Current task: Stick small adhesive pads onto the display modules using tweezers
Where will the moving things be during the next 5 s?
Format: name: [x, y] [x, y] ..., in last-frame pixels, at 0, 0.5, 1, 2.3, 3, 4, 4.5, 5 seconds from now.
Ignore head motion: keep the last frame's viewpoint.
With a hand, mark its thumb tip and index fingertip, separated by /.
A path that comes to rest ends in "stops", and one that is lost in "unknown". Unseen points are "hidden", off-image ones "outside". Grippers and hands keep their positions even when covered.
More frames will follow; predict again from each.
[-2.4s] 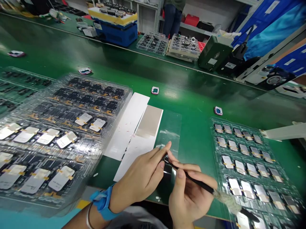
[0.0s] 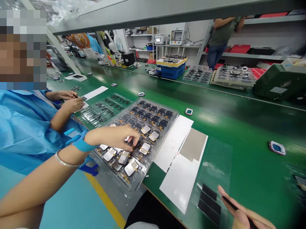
black tweezers with wrapped end: [245, 219] [245, 218] outside outside outside outside outside outside
silver-backed display module: [130, 141] [122, 146] outside [212, 201] [208, 190] [208, 187] stops
left hand: [133, 147]/[133, 147] [125, 157]/[125, 153] outside [211, 198]/[206, 207] [213, 194]/[225, 174] [211, 192]/[222, 172] [208, 188]/[224, 172] [212, 192]/[224, 175]

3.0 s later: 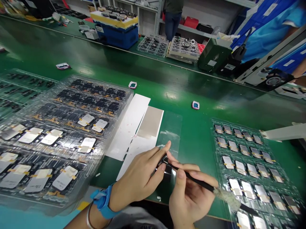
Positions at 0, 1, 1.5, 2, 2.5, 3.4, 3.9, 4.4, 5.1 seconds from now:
black tweezers with wrapped end: [202, 184] [199, 180] [200, 183] [198, 182] [196, 184] [187, 172] [196, 168] [205, 164] [194, 163]
silver-backed display module: [162, 160] [162, 158] [162, 157] [161, 159] [161, 159] [67, 142] stops
silver-backed display module: [52, 136] [52, 136] [52, 136] [52, 136] [52, 136] [52, 134] [52, 132] [62, 177] [163, 171]
left hand: [164, 163]/[173, 142] [163, 162]/[171, 142] [160, 160]/[173, 141] [163, 162]/[173, 143] [161, 160]/[171, 145] [71, 135]/[74, 134] [45, 141]/[47, 138] [72, 176]/[80, 175] [162, 178]/[171, 173]
right hand: [182, 169]/[191, 175] [180, 167]/[190, 174] [179, 168]/[190, 174] [178, 168]/[187, 174] [176, 169]/[185, 175] [179, 164]/[175, 163] unknown

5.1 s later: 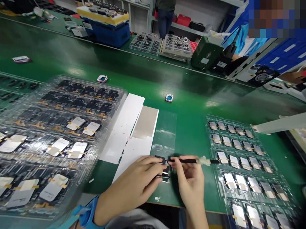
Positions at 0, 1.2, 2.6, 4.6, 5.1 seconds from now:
black tweezers with wrapped end: [190, 161] [200, 183] [189, 178] hidden hidden
silver-backed display module: [160, 170] [155, 162] [153, 157] [36, 144] [36, 144]
silver-backed display module: [13, 143] [13, 143] [13, 143] outside [75, 170]
left hand: [159, 178]/[168, 172] [156, 161]/[166, 151] [154, 160]/[164, 139] [18, 144]/[32, 135] unknown
right hand: [176, 160]/[180, 159] [178, 169]/[188, 175] [170, 166]/[180, 170] unknown

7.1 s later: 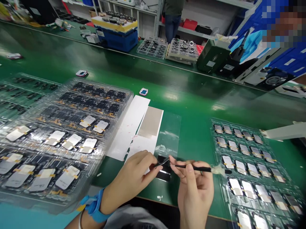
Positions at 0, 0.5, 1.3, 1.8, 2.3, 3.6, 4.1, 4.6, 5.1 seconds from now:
black tweezers with wrapped end: [200, 169] [193, 176] [189, 173] [189, 174] [188, 175] [186, 170] [182, 166] [178, 162] [198, 171]
silver-backed display module: [161, 164] [153, 158] [154, 156] [154, 156] [154, 156] [53, 148] [35, 137] stops
silver-backed display module: [18, 133] [18, 133] [18, 133] [18, 133] [18, 133] [18, 133] [12, 132] [2, 129] [131, 179]
left hand: [158, 164]/[155, 169] [154, 157]/[166, 144] [154, 158]/[163, 139] [153, 157]/[163, 139] [154, 158]/[163, 139] [46, 153]/[58, 145] [29, 127]/[31, 123] [24, 126]/[10, 128] [138, 179]/[134, 184]
right hand: [189, 163]/[192, 166] [174, 164]/[181, 169] [170, 162]/[178, 167] [170, 164]/[178, 167] [168, 165]/[175, 167] [179, 161]/[176, 161] unknown

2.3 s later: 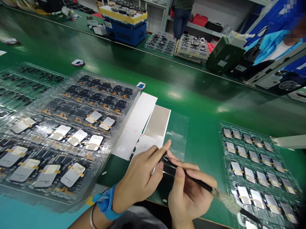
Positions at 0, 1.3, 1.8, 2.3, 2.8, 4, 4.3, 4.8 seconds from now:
black tweezers with wrapped end: [202, 183] [197, 177] [192, 171] [187, 166] [211, 179] [212, 174] [216, 183] [211, 189]
silver-backed display module: [162, 158] [60, 144] [41, 130] stops
silver-backed display module: [22, 125] [22, 125] [17, 124] [8, 120] [140, 182] [169, 169] [168, 165] [165, 161]
left hand: [162, 161]/[172, 141] [53, 149]/[65, 141] [35, 120]/[36, 116] [30, 118]/[15, 119] [147, 183]/[144, 188] [171, 172]/[175, 170] [169, 166]/[176, 158] [167, 162]/[177, 149]
right hand: [178, 169]/[189, 174] [189, 166]/[185, 165] unknown

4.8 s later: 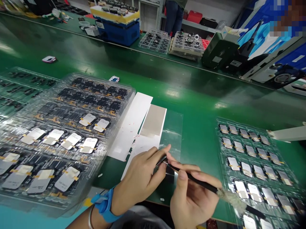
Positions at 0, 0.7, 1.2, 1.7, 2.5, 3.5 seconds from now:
black tweezers with wrapped end: [205, 185] [200, 181] [199, 180] [199, 179] [199, 179] [197, 181]
left hand: [163, 161]/[172, 147] [161, 161]/[170, 141] stops
right hand: [183, 169]/[194, 176] [179, 166]/[189, 173] [179, 166]/[189, 172] [179, 165]/[189, 171] [178, 166]/[189, 171] [176, 168]/[187, 174]

